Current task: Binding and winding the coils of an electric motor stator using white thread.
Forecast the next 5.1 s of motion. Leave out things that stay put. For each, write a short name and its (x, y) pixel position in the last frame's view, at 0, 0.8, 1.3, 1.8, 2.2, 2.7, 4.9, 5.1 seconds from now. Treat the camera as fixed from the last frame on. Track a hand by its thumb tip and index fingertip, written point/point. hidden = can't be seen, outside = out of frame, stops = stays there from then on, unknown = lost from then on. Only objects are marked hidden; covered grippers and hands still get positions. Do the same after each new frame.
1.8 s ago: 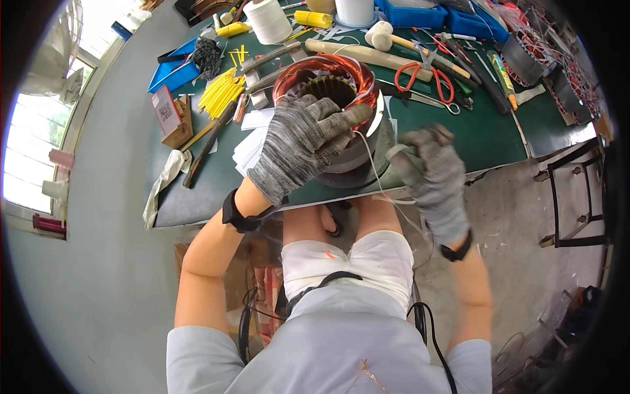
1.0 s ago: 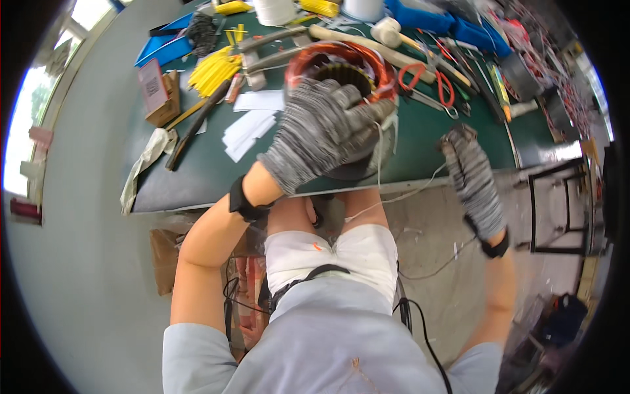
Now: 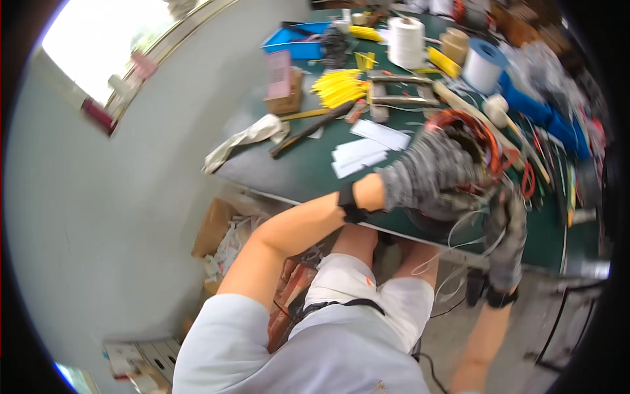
motor stator with copper coils: (459, 163) (453, 152) (471, 167) (455, 157) (465, 161) (458, 160) (466, 161) (461, 155)
white binding thread: (455, 241) (478, 252) (466, 247) (437, 259) (456, 232) (457, 241) (456, 237) (513, 206)
left hand: (467, 202)/(485, 181) (445, 179)/(455, 153) (456, 177)/(481, 115) (447, 190)/(462, 185) (463, 203)/(480, 191) (460, 204)/(477, 192) (463, 184)/(476, 171) (459, 184)/(473, 171)
right hand: (511, 191)/(498, 197) (449, 187)/(472, 161) (468, 183)/(480, 162) (441, 368)/(442, 369) (473, 216)/(487, 203) (490, 235)/(505, 210) (498, 311)/(504, 299) (463, 216)/(474, 196)

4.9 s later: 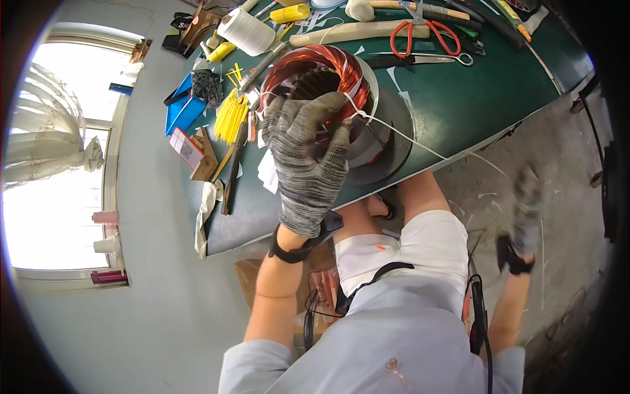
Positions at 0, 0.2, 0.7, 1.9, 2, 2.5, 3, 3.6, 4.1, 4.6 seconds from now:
motor stator with copper coils: (323, 103) (315, 103) (315, 104) (323, 98) (312, 101) (310, 100) (324, 102) stops
white binding thread: (428, 149) (428, 89) (391, 196) (438, 154) (392, 141) (354, 207) (421, 161) (389, 218) (381, 163) (365, 110)
left hand: (345, 125)/(342, 101) (343, 127)/(340, 104) (340, 135)/(336, 116) (340, 126)/(329, 88) (330, 125)/(298, 63) (335, 131)/(276, 78) (345, 123)/(344, 105) (345, 126)/(340, 107) (330, 133)/(317, 102) (336, 128)/(322, 101)
right hand: (526, 191)/(526, 170) (375, 152)/(372, 121) (423, 116)/(409, 128) (364, 116)/(352, 86) (395, 181)/(380, 164) (362, 169)/(346, 139) (492, 209)/(492, 196) (393, 119)/(369, 120) (398, 89)/(376, 104) (403, 128)/(386, 96)

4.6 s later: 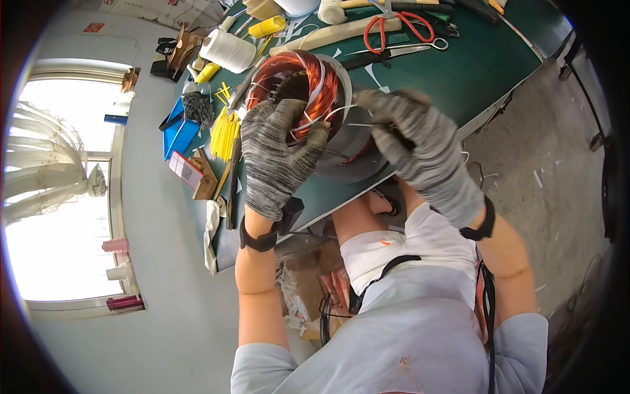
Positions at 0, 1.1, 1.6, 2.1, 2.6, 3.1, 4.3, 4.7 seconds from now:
motor stator with copper coils: (307, 104) (288, 108) (307, 101) (300, 99) (301, 100) (311, 100) (305, 101) (305, 100)
white binding thread: (345, 108) (344, 171) (410, 138) (356, 172) (346, 149) (398, 100) (404, 139) (370, 151)
left hand: (322, 130)/(305, 106) (324, 125)/(257, 85) (327, 137)/(325, 120) (324, 135)/(323, 123) (320, 145)/(307, 122) (316, 125)/(303, 103) (321, 128)/(306, 109) (319, 137)/(311, 116)
right hand: (385, 119)/(362, 92) (337, 136)/(313, 116) (517, 152)/(517, 135) (371, 154)/(346, 133) (363, 105)/(351, 122) (417, 63)/(400, 38) (505, 169)/(500, 149) (424, 143)/(426, 124)

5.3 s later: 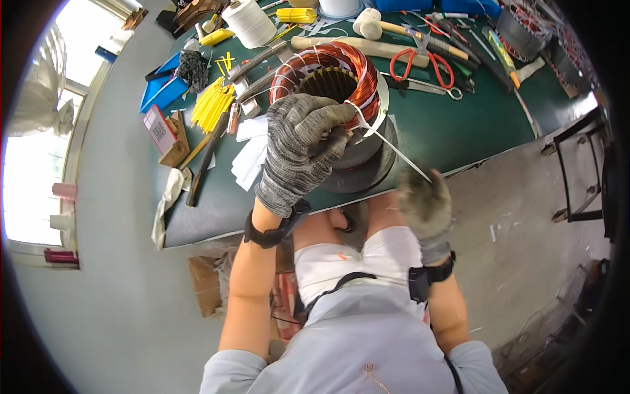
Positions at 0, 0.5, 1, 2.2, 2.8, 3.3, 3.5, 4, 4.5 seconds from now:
white binding thread: (394, 148) (431, 170) (410, 180) (381, 164) (369, 185) (460, 129) (374, 190) (393, 159) (373, 162)
left hand: (340, 132)/(348, 113) (345, 133)/(355, 114) (326, 130)/(331, 109) (343, 137)/(355, 118) (347, 130)/(343, 115) (363, 136)/(359, 123) (338, 135)/(336, 112) (340, 130)/(333, 105) (333, 131)/(323, 85)
right hand: (441, 175)/(425, 170) (514, 217)/(507, 215) (516, 214)/(505, 212) (379, 132)/(371, 113) (382, 165)/(360, 162) (401, 73)/(388, 85) (414, 133)/(390, 153) (436, 146)/(429, 124) (387, 151)/(382, 133)

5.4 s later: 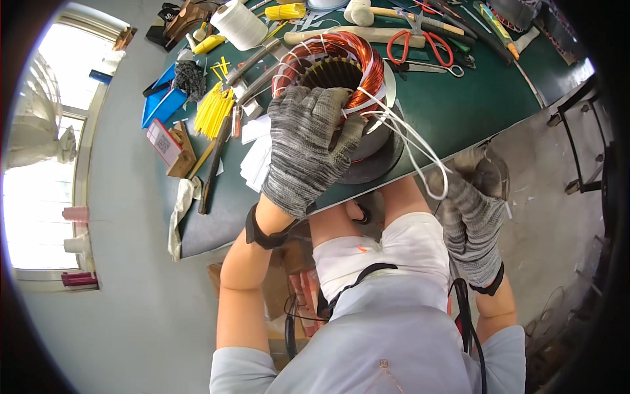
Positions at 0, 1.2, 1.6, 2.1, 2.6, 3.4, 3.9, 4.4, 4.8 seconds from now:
motor stator with copper coils: (335, 91) (334, 96) (329, 102) (332, 94) (338, 92) (339, 95) (342, 99) (339, 93) (331, 96)
white binding thread: (413, 143) (399, 181) (396, 203) (361, 227) (363, 100) (397, 102) (378, 174) (417, 147) (381, 135)
left hand: (356, 123)/(350, 100) (357, 114)/(344, 83) (352, 112)/(340, 92) (358, 127)/(342, 94) (353, 134)/(341, 98) (351, 115)/(340, 95) (345, 116)/(306, 38) (348, 119)/(325, 81) (332, 124)/(332, 102)
right hand: (432, 200)/(428, 172) (406, 151)/(385, 141) (393, 63)/(380, 79) (399, 153)/(388, 157) (386, 127)/(381, 111) (394, 144)/(390, 113) (387, 202)/(372, 178) (479, 197)/(477, 181) (395, 110)/(391, 77)

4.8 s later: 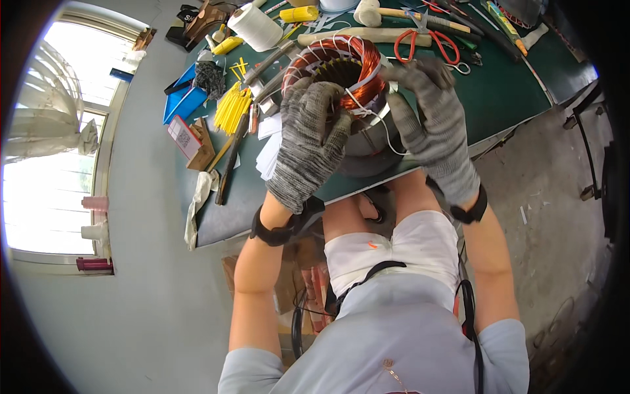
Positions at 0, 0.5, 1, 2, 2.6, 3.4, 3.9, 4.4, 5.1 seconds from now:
motor stator with copper coils: (338, 93) (340, 87) (341, 89) (351, 90) (342, 93) (351, 91) (342, 93) stops
white binding thread: (384, 128) (388, 126) (377, 129) (423, 56) (393, 127) (335, 112) (424, 152) (384, 147) (409, 138)
left hand: (340, 119)/(339, 98) (355, 124)/(357, 97) (358, 120)/(348, 94) (364, 117)/(356, 92) (361, 114)/(347, 84) (365, 103)/(295, 45) (343, 122)/(342, 89) (362, 123)/(349, 97) (363, 120)/(353, 90)
right hand: (397, 105)/(392, 74) (393, 104)/(382, 84) (389, 147)/(365, 145) (460, 79)/(460, 55) (414, 131)/(412, 96) (344, 100)/(319, 67) (509, 167)/(507, 154) (385, 143)/(366, 142) (423, 58)/(400, 63)

